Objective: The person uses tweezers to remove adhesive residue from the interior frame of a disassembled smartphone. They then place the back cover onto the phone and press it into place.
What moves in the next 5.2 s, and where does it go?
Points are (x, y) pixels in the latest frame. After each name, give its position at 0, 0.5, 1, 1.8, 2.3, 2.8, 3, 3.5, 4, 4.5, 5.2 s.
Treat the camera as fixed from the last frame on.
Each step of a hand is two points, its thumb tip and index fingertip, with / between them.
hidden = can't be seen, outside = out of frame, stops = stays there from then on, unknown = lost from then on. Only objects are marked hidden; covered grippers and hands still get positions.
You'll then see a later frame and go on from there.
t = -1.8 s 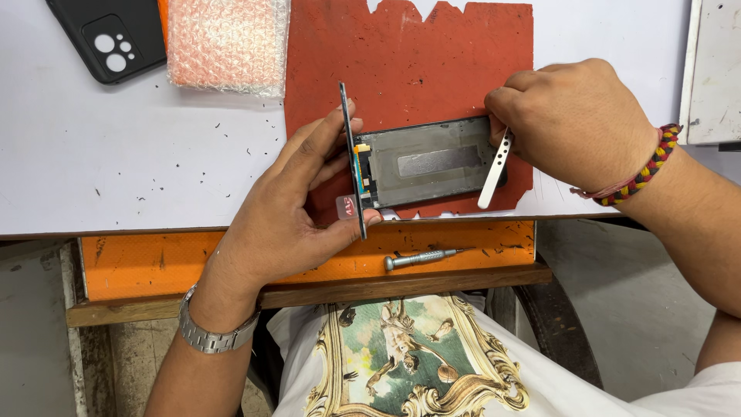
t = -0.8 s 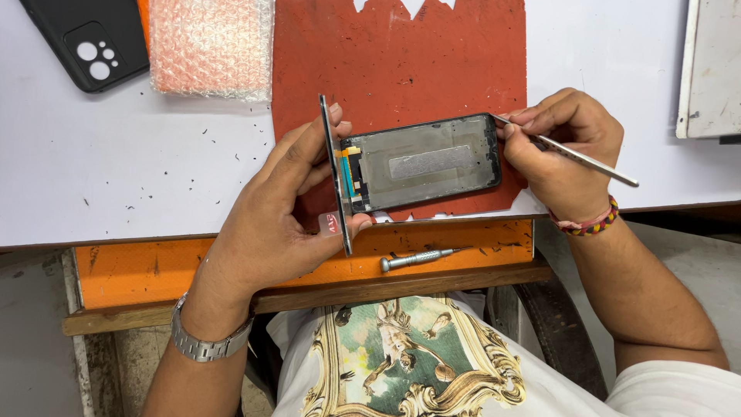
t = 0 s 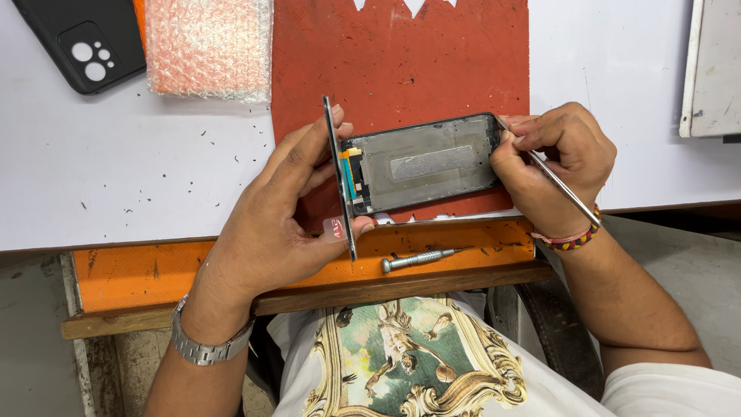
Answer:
metal tweezers: (552, 175) (548, 175) (550, 161) (556, 158) (553, 171) (553, 162) (555, 165) (508, 165) (481, 156) (499, 159) (523, 158)
phone display panel with red tab: (340, 177) (344, 170) (337, 160) (337, 160) (340, 162) (338, 161) (345, 171) (349, 180) (347, 174) (349, 171) (354, 180)
right hand: (506, 129)/(526, 149) (505, 127)/(525, 148) (498, 126)/(516, 142) (500, 123)/(520, 136) (502, 123)/(518, 142) (499, 120)/(514, 135) (504, 121)/(521, 136) (494, 127)/(505, 104) (502, 118)/(512, 118) (500, 119)/(510, 113) (498, 113)/(503, 117)

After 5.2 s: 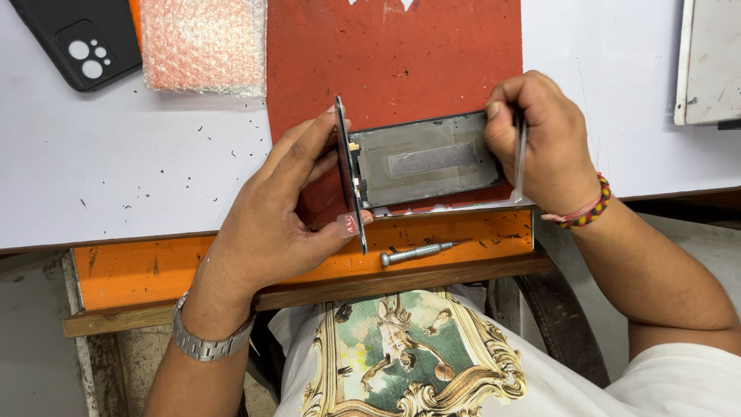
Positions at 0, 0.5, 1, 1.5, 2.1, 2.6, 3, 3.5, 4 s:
metal tweezers: (520, 151) (631, 145) (582, 139) (570, 137) (572, 133) (573, 136) (573, 136) (560, 140) (539, 150)
left hand: (367, 218)/(340, 107) (364, 210)/(335, 102) (366, 216)/(335, 103) (366, 217)/(334, 105) (368, 223)/(335, 107) (371, 224)/(339, 109) (374, 231)/(340, 110) (370, 221)/(335, 108) (367, 222)/(336, 109)
right hand: (494, 106)/(499, 111) (569, 99)/(533, 114) (516, 128)/(543, 121) (509, 118)/(529, 119) (514, 116)/(534, 117) (514, 118)/(534, 121) (515, 118)/(534, 123) (502, 125)/(525, 127) (481, 130)/(502, 126)

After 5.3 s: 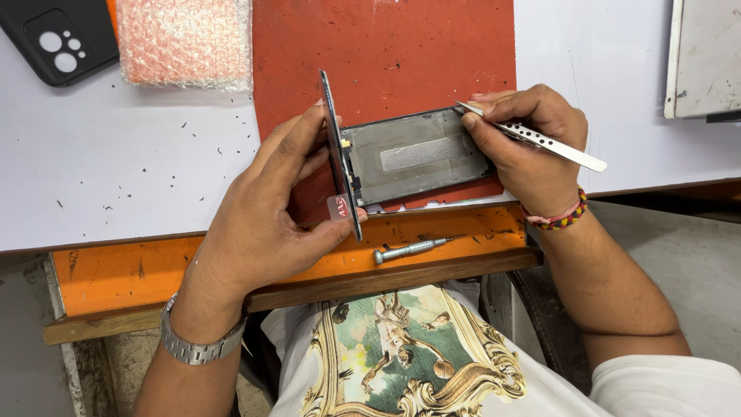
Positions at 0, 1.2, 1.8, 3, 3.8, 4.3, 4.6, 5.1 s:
metal tweezers: (533, 137) (591, 157) (546, 220) (517, 218) (517, 212) (518, 217) (520, 201) (523, 216)
phone display panel with red tab: (340, 156) (332, 195) (323, 194) (348, 190) stops
left hand: (357, 217)/(322, 98) (364, 228)/(329, 111) (363, 229)/(326, 110) (363, 228)/(330, 108) (363, 232)/(331, 110) (369, 233)/(330, 108) stops
right hand: (470, 116)/(495, 119) (531, 142)/(552, 141) (503, 183)/(525, 197) (490, 165)/(503, 179) (492, 164)/(506, 176) (494, 163)/(508, 180) (492, 156)/(507, 172) (497, 165)/(511, 185)

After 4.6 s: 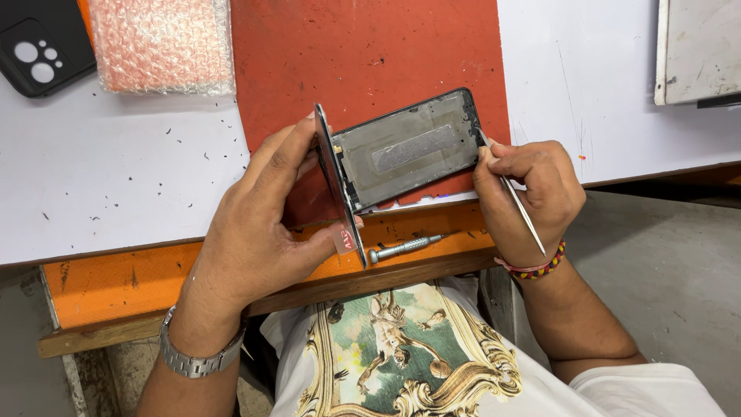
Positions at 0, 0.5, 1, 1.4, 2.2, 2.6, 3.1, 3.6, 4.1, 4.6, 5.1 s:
metal tweezers: (513, 195) (517, 210) (514, 196) (517, 190) (523, 200) (520, 186) (557, 182) (546, 183) (547, 181) (548, 185) (532, 184)
right hand: (484, 151)/(499, 167) (489, 159)/(503, 179) (486, 148)/(500, 164) (486, 143)/(500, 160) (490, 144)/(505, 164) (484, 139)/(500, 153) (511, 136)/(527, 139) (504, 146)/(525, 156) (507, 144)/(526, 159) (512, 146)/(530, 161) (496, 142)/(514, 154)

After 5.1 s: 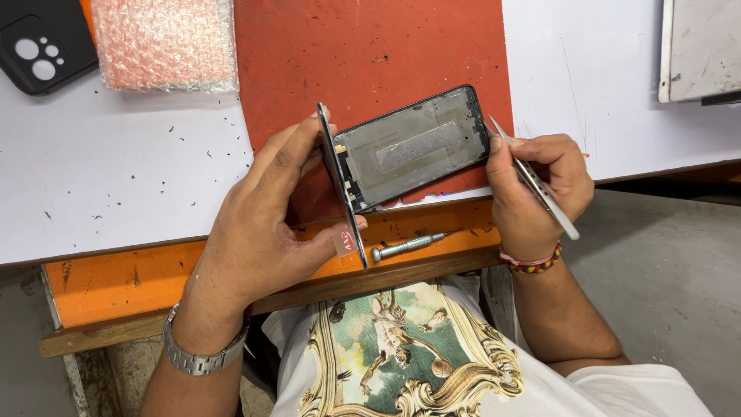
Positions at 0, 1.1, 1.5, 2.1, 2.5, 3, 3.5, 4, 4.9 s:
metal tweezers: (535, 182) (538, 181) (541, 176) (534, 187) (536, 184) (538, 176) (530, 149) (539, 120) (475, 144)
right hand: (498, 140)/(516, 151) (505, 140)/(523, 154) (506, 134)/(525, 152) (502, 144)/(523, 153) (503, 140)/(525, 150) (508, 133)/(529, 140) (480, 132)/(493, 116) (497, 114)/(493, 116) (492, 121)/(503, 120)

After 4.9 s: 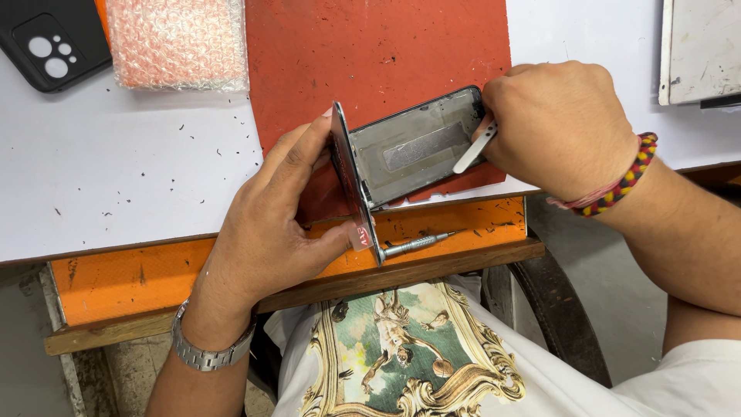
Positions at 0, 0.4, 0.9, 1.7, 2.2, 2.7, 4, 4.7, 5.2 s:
metal tweezers: (478, 146) (637, 84) (572, 163) (462, 190) (451, 179) (464, 168) (504, 169) (510, 164) (528, 158)
opened smartphone frame: (421, 147) (421, 146) (416, 149) (421, 140) (408, 139) (411, 146) (419, 149) stops
phone display panel with red tab: (357, 183) (354, 188) (340, 199) (367, 207) (366, 215) (366, 214) (360, 217) (338, 223) (329, 223)
right hand: (495, 123)/(506, 122) (558, 64)/(549, 88) (521, 145)/(541, 141) (414, 208)/(435, 198) (397, 208)/(421, 195) (411, 197)/(438, 186) (452, 189)/(475, 183) (458, 189)/(484, 181) (470, 181)/(497, 174)

